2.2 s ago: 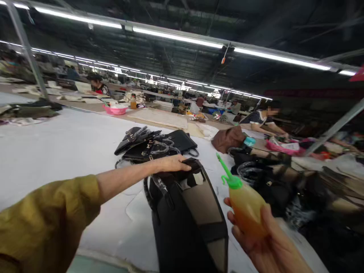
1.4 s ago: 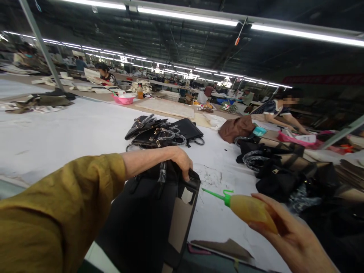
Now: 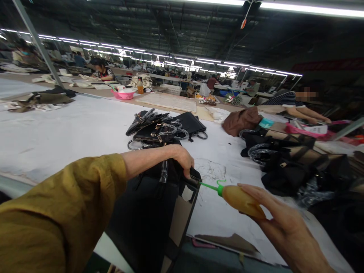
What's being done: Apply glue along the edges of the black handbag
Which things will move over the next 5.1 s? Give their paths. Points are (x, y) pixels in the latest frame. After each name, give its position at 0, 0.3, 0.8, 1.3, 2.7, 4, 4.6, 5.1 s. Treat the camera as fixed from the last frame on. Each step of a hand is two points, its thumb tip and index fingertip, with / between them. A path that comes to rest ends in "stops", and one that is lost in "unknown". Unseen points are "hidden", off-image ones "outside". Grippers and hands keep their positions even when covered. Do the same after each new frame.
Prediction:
black handbag with plastic-wrapped handles: (152, 216) (153, 214) (155, 209) (157, 208) (171, 177) (167, 195) (164, 210) (162, 215)
glue squeeze bottle with green nozzle: (239, 199) (238, 201) (236, 202) (237, 206) (224, 206) (214, 203) (214, 216) (213, 226)
left hand: (188, 180)/(187, 181) (188, 179)/(188, 179) (189, 176)/(188, 176) (189, 175)/(189, 175) (194, 157)/(195, 159) (185, 172)/(182, 170) (181, 193)/(176, 190) (176, 197)/(174, 192)
right hand: (251, 207)/(240, 189) (244, 208)/(238, 191) (241, 209)/(238, 193) (241, 215)/(238, 197) (229, 214)/(225, 197) (217, 207)/(215, 196) (217, 221)/(212, 209) (215, 231)/(210, 218)

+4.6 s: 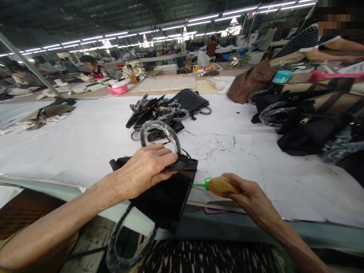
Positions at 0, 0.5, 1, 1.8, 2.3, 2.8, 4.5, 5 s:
black handbag with plastic-wrapped handles: (162, 190) (161, 193) (164, 194) (163, 190) (162, 186) (162, 186) (189, 146) (188, 161)
glue squeeze bottle with green nozzle: (221, 187) (220, 196) (220, 214) (223, 237) (228, 242) (223, 219) outside (289, 148)
left hand: (176, 171)/(173, 169) (173, 175)/(172, 171) (177, 173)/(174, 169) (177, 169)/(175, 162) (177, 160)/(175, 155) (174, 160)/(172, 156) (212, 180)/(209, 178) (181, 198)/(179, 197)
right hand: (225, 190)/(219, 181) (222, 200)/(217, 189) (223, 219)/(216, 209) (223, 246)/(218, 224) (232, 251)/(223, 231) (225, 225)/(222, 213) outside (312, 139)/(287, 133)

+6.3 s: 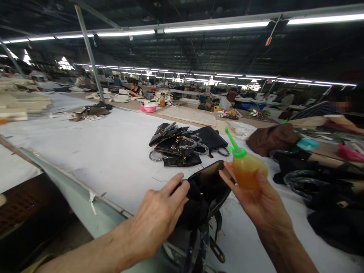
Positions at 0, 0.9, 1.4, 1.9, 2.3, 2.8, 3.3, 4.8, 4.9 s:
black handbag with plastic-wrapped handles: (199, 199) (191, 201) (198, 200) (198, 201) (204, 196) (204, 200) (198, 201) hidden (204, 201)
glue squeeze bottle with green nozzle: (248, 170) (240, 169) (242, 170) (243, 170) (240, 168) (254, 172) (251, 176) (248, 178) (251, 177)
left hand: (182, 197)/(189, 184) (165, 188)/(173, 179) (189, 211)/(217, 204) (178, 205)/(180, 212) (206, 210)/(196, 192) (194, 207)/(190, 210) (181, 176)/(190, 166) unknown
right hand: (260, 166)/(245, 158) (250, 165)/(242, 157) (252, 167)/(243, 158) (253, 168)/(245, 159) (248, 165)/(244, 157) (269, 170)/(253, 160) (264, 170)/(250, 161) (262, 174)/(250, 165) (266, 172)/(252, 164)

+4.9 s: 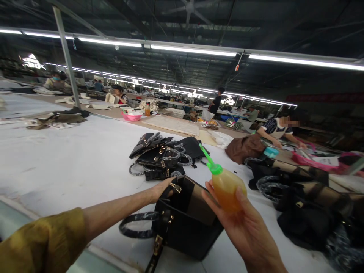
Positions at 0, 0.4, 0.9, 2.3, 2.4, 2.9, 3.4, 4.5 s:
black handbag with plastic-wrapped handles: (187, 218) (193, 218) (156, 268) outside outside outside outside outside
glue squeeze bottle with green nozzle: (227, 189) (250, 195) (289, 254) hidden (270, 262) (267, 264) outside hidden
left hand: (180, 191)/(184, 188) (188, 181)/(188, 182) (183, 205)/(183, 210) (187, 218)/(186, 221) (187, 218)/(186, 222) (189, 216)/(187, 220) (190, 213)/(188, 215) (200, 208)/(197, 211)
right hand: (240, 183)/(228, 176) (264, 188)/(242, 180) outside/(287, 228) unknown

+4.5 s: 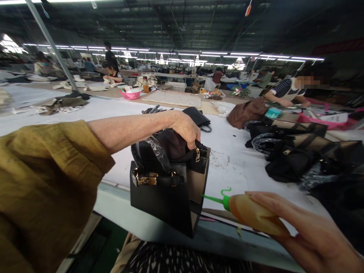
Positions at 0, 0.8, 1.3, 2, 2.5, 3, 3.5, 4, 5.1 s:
black handbag with plastic-wrapped handles: (169, 186) (178, 162) (175, 171) (175, 184) (173, 191) stops
glue squeeze bottle with green nozzle: hidden (230, 185) (222, 181) (221, 186) (222, 188) (224, 187) (223, 190) (225, 199) (228, 213)
left hand: (192, 150)/(191, 154) (196, 145)/(192, 145) (189, 161)/(190, 160) (188, 176)/(186, 171) (182, 183)/(184, 177) (182, 185)/(184, 179) (182, 184)/(184, 178) stops

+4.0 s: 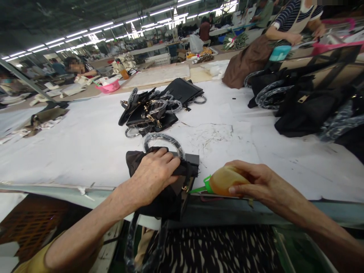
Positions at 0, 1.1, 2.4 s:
glue squeeze bottle with green nozzle: (226, 183) (232, 200) (225, 196)
right hand: (228, 186)/(223, 179) (234, 203)/(223, 193) (227, 205)/(222, 189)

